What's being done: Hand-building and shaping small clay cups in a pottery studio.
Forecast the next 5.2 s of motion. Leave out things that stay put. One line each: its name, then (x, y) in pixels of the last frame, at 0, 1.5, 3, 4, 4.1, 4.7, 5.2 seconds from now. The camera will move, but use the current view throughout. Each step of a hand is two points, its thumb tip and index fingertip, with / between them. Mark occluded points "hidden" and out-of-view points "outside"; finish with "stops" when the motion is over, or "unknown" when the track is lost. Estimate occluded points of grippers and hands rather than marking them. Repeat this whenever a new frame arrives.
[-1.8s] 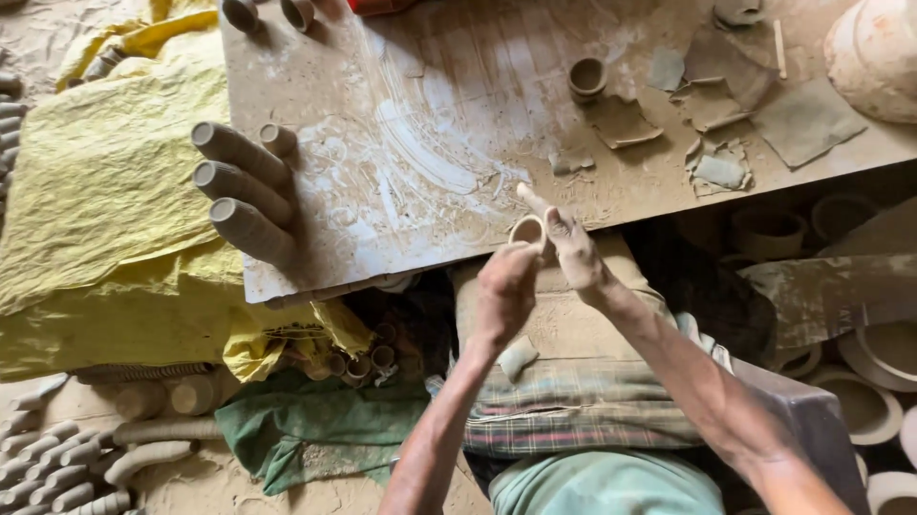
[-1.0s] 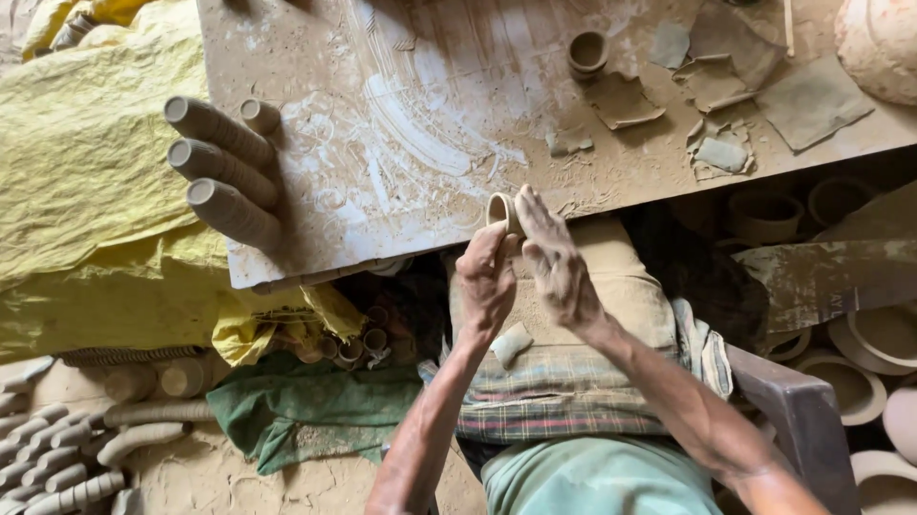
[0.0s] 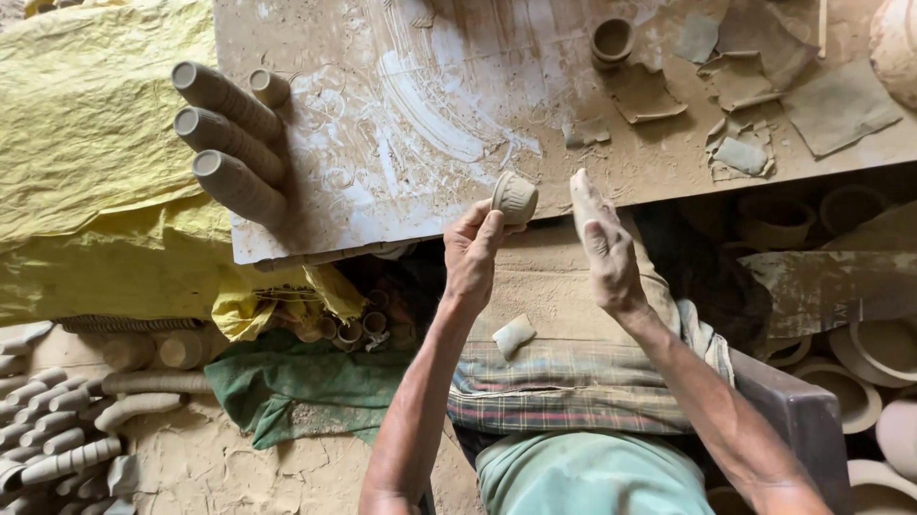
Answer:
small ribbed clay cup: (514, 197) (512, 197) (516, 199) (528, 196) (522, 195) (543, 177) (566, 147)
flat dusty sanding pad: (580, 207) (575, 194) (576, 201) (562, 189) (558, 195) (580, 197) (599, 189)
left hand: (497, 215)/(509, 200) (507, 218)/(513, 205) (518, 220)/(522, 198) (517, 217)/(526, 199) (506, 211)/(519, 193) (532, 211)/(541, 192) (556, 191)/(564, 170)
right hand: (594, 219)/(585, 187) (527, 221)/(524, 172) (524, 232)/(525, 182) (588, 172)/(561, 167) (578, 189)/(561, 168) (615, 162)/(564, 154) (635, 162)/(587, 150)

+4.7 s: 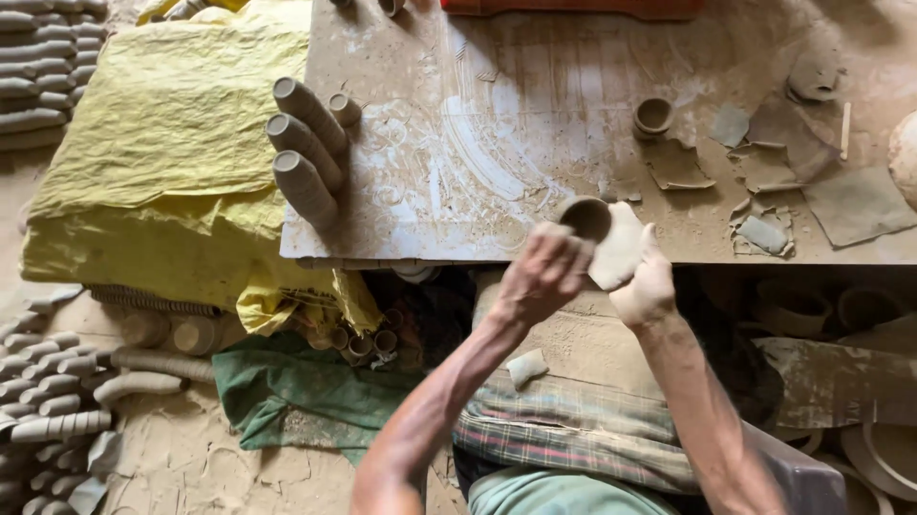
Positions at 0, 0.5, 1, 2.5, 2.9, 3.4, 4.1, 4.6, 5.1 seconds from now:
small ribbed clay cup: (585, 222) (609, 198) (581, 229) (575, 225) (576, 223) (587, 236) (589, 234) (588, 220) (586, 219)
flat dusty sanding pad: (616, 246) (635, 242) (634, 255) (644, 237) (651, 232) (660, 227) (613, 219) (650, 220) (646, 234)
left hand: (570, 251)/(581, 235) (594, 237)/(604, 219) (552, 227)/(573, 222) (579, 249)/(580, 247) (574, 240)/(578, 233) (582, 254)/(589, 244) (586, 256)/(586, 250) (588, 245)/(592, 235) (600, 240)/(601, 230)
right hand: (652, 219)/(606, 205) (671, 221)/(627, 205) (681, 241)/(640, 219) (607, 267)/(606, 218) (613, 269)/(605, 223) (615, 256)/(616, 208) (625, 236)/(602, 219) (607, 260)/(612, 207) (629, 246)/(627, 202)

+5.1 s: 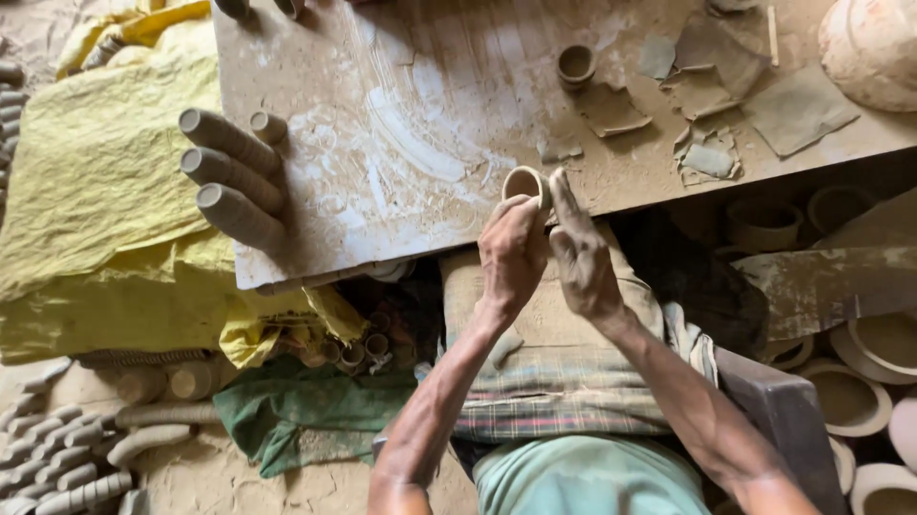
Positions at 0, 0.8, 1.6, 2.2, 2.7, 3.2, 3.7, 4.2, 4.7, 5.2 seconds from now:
small ribbed clay cup: (526, 192) (572, 194) (542, 199) (534, 183) (549, 192) (540, 176) (524, 172) (530, 183) (542, 184) (519, 175)
flat dusty sanding pad: (590, 194) (594, 210) (601, 222) (620, 210) (573, 204) (625, 177) (599, 190) (598, 196) (597, 202) (596, 207)
left hand: (544, 211)/(543, 200) (550, 212)/(559, 192) (522, 207)/(540, 197) (539, 209)/(543, 193) (544, 214)/(543, 199) (539, 206)/(540, 189) (530, 198)/(530, 185) (531, 207)/(532, 192) (538, 201)/(548, 186) (514, 194)/(518, 175)
right hand: (570, 213)/(565, 165) (624, 182)/(579, 171) (635, 206)/(609, 191) (559, 232)/(563, 180) (589, 204)/(578, 183) (568, 214)/(565, 156) (553, 222)/(551, 163) (569, 187)/(550, 152) (582, 210)/(572, 159) (620, 205)/(597, 184)

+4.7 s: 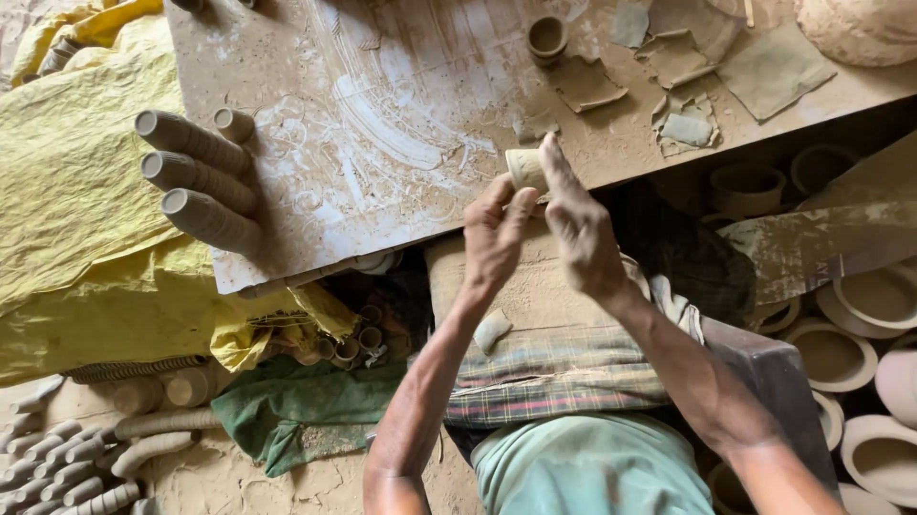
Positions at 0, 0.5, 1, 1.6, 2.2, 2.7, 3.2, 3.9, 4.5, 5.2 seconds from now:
small ribbed clay cup: (526, 170) (502, 162) (519, 173) (501, 154) (552, 183) (533, 190) (527, 182) (517, 186) (527, 186) (519, 184)
flat dusty sanding pad: (583, 186) (582, 191) (579, 152) (560, 186) (574, 183) (584, 191) (587, 175) (603, 201) (600, 180) (538, 174)
left hand: (522, 188)/(532, 172) (497, 182)/(501, 162) (528, 198)/(532, 181) (503, 189)/(505, 171) (539, 210)/(550, 190) (514, 212)/(525, 195) (523, 206)/(525, 187) (502, 195)/(511, 180) (515, 201)/(518, 185) (503, 194)/(509, 177)
right hand: (566, 196)/(554, 144) (606, 188)/(583, 167) (539, 186)/(537, 134) (595, 155)/(549, 146) (604, 165)/(562, 151) (608, 210)/(595, 166) (546, 224)/(544, 170) (581, 231)/(566, 179) (546, 214)/(541, 161) (558, 192)/(535, 159)

